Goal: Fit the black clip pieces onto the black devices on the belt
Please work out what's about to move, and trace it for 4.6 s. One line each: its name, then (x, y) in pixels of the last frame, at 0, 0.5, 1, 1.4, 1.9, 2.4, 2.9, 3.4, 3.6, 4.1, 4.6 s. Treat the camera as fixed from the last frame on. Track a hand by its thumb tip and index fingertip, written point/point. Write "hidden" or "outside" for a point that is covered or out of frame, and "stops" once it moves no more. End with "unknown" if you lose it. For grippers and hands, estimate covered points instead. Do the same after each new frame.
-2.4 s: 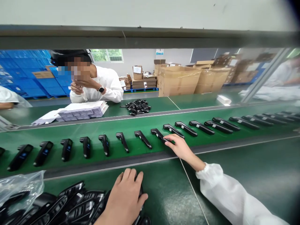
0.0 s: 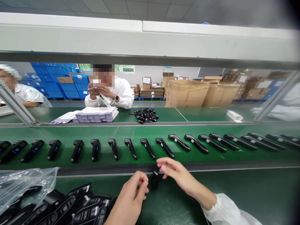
black plastic clip piece: (155, 179) (160, 174) hidden hidden hidden hidden hidden hidden hidden hidden hidden
black plastic clip piece: hidden hidden hidden (155, 197) (167, 187) hidden hidden hidden hidden hidden hidden
black plastic clip piece: hidden hidden hidden hidden hidden (173, 171) (176, 162) hidden hidden hidden hidden
black plastic clip piece: hidden hidden (165, 213) (165, 213) (165, 213) (165, 213) (165, 213) (169, 199) (160, 187) (173, 194) hidden
left hand: (146, 182)/(147, 187) (158, 182)/(162, 182) outside/(141, 221) (148, 211)/(151, 201) (167, 177)/(166, 179) (172, 173)/(170, 174) (177, 166)/(177, 166) (162, 208)/(168, 198) (158, 191)/(161, 193) (169, 194)/(164, 194) (143, 193)/(148, 190)
right hand: (161, 166)/(157, 163) (167, 176)/(164, 169) (188, 152)/(183, 148) (187, 147)/(187, 141) (176, 192)/(167, 186) (189, 150)/(185, 146) (180, 160)/(174, 154) (182, 149)/(180, 144) (178, 169)/(171, 154) (174, 190)/(171, 191) (182, 149)/(179, 144)

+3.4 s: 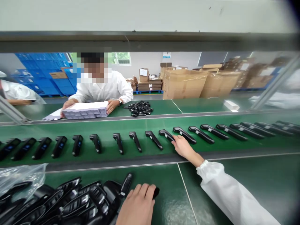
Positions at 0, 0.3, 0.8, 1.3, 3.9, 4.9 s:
black plastic clip piece: (155, 193) (145, 182) (157, 188) hidden hidden hidden
left hand: (148, 201)/(156, 191) (144, 186)/(147, 188) (153, 189)/(149, 189) (129, 188)/(134, 184) (143, 188)/(144, 177) unknown
right hand: (174, 143)/(173, 138) (165, 163)/(158, 149) (158, 184)/(155, 186) (174, 142)/(172, 137) (190, 140)/(189, 139) (194, 140)/(191, 136)

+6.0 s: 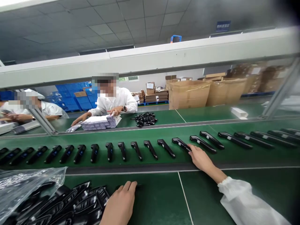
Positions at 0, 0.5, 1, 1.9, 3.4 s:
black plastic clip piece: hidden (167, 187) (177, 185) hidden hidden
left hand: (131, 191)/(138, 185) (162, 188)/(166, 191) (175, 186)/(176, 190) (132, 187)/(134, 179) unknown
right hand: (192, 151)/(188, 145) (193, 149)/(188, 143) (198, 146)/(194, 138) (200, 151)/(195, 147) (199, 148)/(196, 143)

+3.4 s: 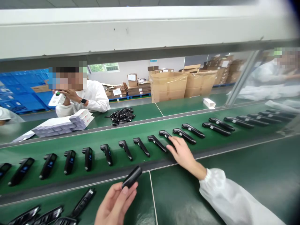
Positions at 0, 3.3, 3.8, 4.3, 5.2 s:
right hand: (167, 148)/(166, 141) (178, 159)/(172, 155) (181, 140)/(180, 136) (157, 200)/(146, 181) (190, 143)/(185, 137)

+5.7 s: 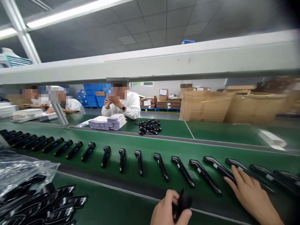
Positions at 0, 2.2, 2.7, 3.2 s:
black plastic clip piece: hidden hidden outside (183, 203)

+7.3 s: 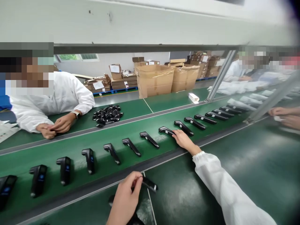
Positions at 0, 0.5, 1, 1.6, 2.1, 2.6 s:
black plastic clip piece: (149, 183) (163, 156) hidden hidden hidden hidden
left hand: (143, 179)/(143, 185) (162, 188)/(161, 191) (157, 219)/(155, 224) (134, 199)/(137, 184) (123, 202)/(133, 189) (100, 222)/(117, 194)
right hand: (174, 135)/(172, 132) (164, 166)/(160, 159) (164, 140)/(162, 135) (161, 146)/(157, 142) (154, 151)/(151, 143) (157, 147)/(154, 142)

